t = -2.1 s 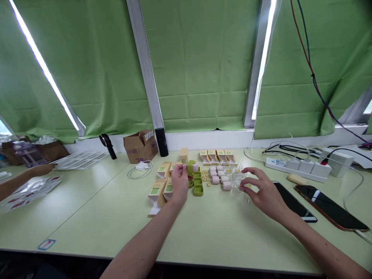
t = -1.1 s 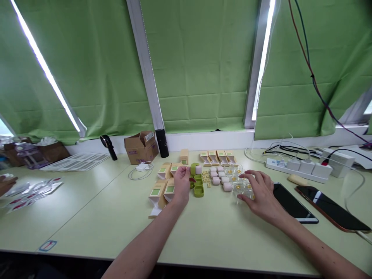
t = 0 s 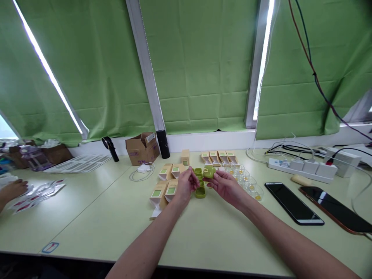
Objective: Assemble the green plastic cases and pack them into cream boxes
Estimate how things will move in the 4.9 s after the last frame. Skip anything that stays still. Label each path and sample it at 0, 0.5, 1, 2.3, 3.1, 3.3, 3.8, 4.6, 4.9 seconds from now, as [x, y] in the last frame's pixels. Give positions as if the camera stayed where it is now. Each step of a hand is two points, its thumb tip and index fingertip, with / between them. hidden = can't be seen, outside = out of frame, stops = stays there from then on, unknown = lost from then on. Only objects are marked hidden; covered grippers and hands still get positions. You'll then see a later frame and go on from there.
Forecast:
green plastic case: [209, 172] [208, 175] [204, 177] [203, 179] [204, 177] [206, 177] [202, 170] [198, 168] [199, 169]
pale pink cylinder: hidden [213, 177] [211, 176] [208, 177] [213, 176] [214, 173] [223, 166] [219, 167] [219, 180]
left hand: [194, 165]/[195, 179] [201, 171]/[199, 170] [210, 178]/[209, 170] [207, 176]/[209, 172] [210, 180]/[209, 171] [210, 181]/[208, 172] [202, 174]/[199, 165] [199, 172]/[196, 163] [199, 173]/[196, 163]
right hand: [213, 175]/[207, 174] [209, 176]/[210, 172] [213, 180]/[208, 172] [212, 180]/[205, 172] [213, 176]/[210, 174] [216, 170]/[215, 170] [226, 163]/[220, 167] [218, 171]/[221, 159] [223, 181]/[219, 175]

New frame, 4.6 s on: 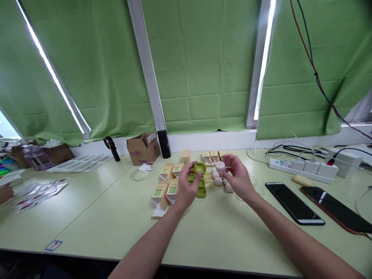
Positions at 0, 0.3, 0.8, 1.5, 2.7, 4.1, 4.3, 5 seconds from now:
green plastic case: [199, 168] [199, 169] [200, 168] [200, 169] [206, 172] [211, 175] stops
pale pink cylinder: [220, 167] [219, 179] [219, 186] stops
left hand: [200, 172]/[196, 163] [200, 172]/[197, 163] [201, 173]/[197, 163] [200, 173]/[197, 163] [205, 174]/[205, 181] [205, 178]/[206, 175] [205, 177]/[206, 176] [202, 177]/[204, 179]
right hand: [219, 171]/[222, 158] [224, 180]/[220, 175] [227, 189]/[219, 187] [230, 187]/[221, 178] [208, 179]/[210, 168] [211, 182]/[210, 169] stops

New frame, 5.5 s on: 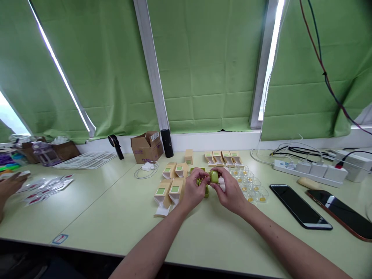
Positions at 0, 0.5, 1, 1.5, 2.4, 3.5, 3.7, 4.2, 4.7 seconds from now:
left hand: [208, 177]/[208, 178] [213, 180]/[212, 167] [213, 181]/[212, 167] [212, 181]/[210, 172] [211, 182]/[214, 174] [211, 181]/[213, 172] [210, 181]/[213, 172] [209, 181]/[212, 172] [206, 179]/[208, 170]
right hand: [213, 183]/[212, 171] [216, 184]/[208, 169] [218, 181]/[214, 168] [219, 177]/[215, 175] [219, 177]/[216, 182] [218, 179]/[215, 185] stops

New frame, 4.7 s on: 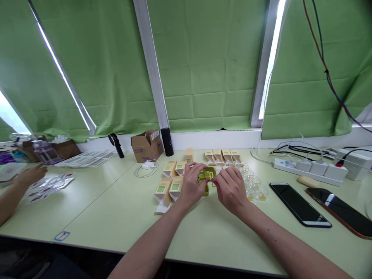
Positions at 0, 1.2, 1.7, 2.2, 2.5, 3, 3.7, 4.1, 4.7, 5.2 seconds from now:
green plastic case: [208, 174] [196, 161] [194, 163] [194, 163] [196, 164] [191, 162] [193, 188] stops
left hand: [206, 177]/[208, 168] [195, 163]/[192, 165] [192, 162]/[192, 169] [189, 160]/[196, 165] [192, 161]/[197, 166] [192, 166]/[191, 171] [190, 190]/[186, 198] [187, 192]/[186, 199] stops
right hand: [215, 178]/[214, 183] [213, 182]/[211, 185] [218, 177]/[215, 179] [215, 201]/[215, 204] [214, 204]/[213, 205] [214, 203]/[213, 205] [214, 203]/[214, 204] [214, 204]/[214, 204] [213, 204]/[209, 202] [214, 204]/[209, 200]

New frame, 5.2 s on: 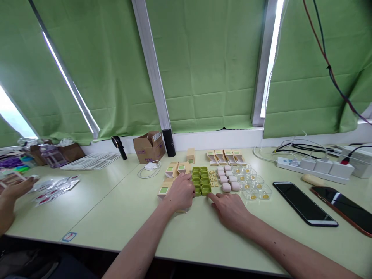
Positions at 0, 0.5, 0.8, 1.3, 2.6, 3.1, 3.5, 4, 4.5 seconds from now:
cream box with green label: [191, 157] [191, 157] [191, 157] [190, 158] [221, 188] [222, 197] stops
left hand: [193, 193]/[190, 200] [191, 176]/[189, 184] [190, 169]/[190, 167] [197, 162]/[194, 157] [215, 198]/[221, 192] [218, 208]/[220, 187] [206, 196]/[216, 183] [204, 197]/[214, 183] [204, 193]/[212, 182]
right hand: [217, 204]/[212, 200] [217, 203]/[214, 203] [216, 204]/[214, 205] [217, 205]/[214, 205] [235, 176]/[232, 170] [235, 189]/[225, 182] [234, 192]/[224, 180] [234, 198]/[225, 181] [234, 188]/[230, 174]

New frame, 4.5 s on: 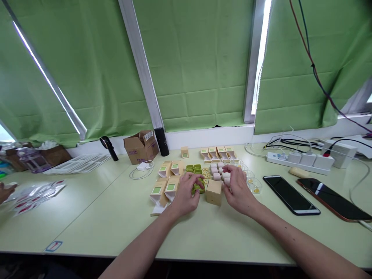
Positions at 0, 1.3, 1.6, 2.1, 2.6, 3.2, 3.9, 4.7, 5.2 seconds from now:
cream box with green label: [214, 192] [217, 179] [215, 180] [215, 182] [212, 181] [209, 181] stops
green plastic case with clear lid: hidden hidden hidden hidden hidden hidden [207, 179] [213, 178] [217, 177]
left hand: [197, 192]/[205, 180] [209, 186]/[215, 177] [210, 185]/[215, 178] [210, 188]/[214, 181] [209, 189]/[209, 176] [207, 188]/[209, 178] [204, 187]/[205, 169] [208, 187]/[211, 170] [206, 185]/[207, 169]
right hand: [226, 185]/[222, 171] [222, 187]/[221, 172] [222, 190]/[219, 175] [221, 191]/[218, 180] [226, 181]/[226, 172] [220, 187]/[210, 183] [223, 182]/[214, 177] [217, 177]/[220, 183] [224, 171]/[224, 174]

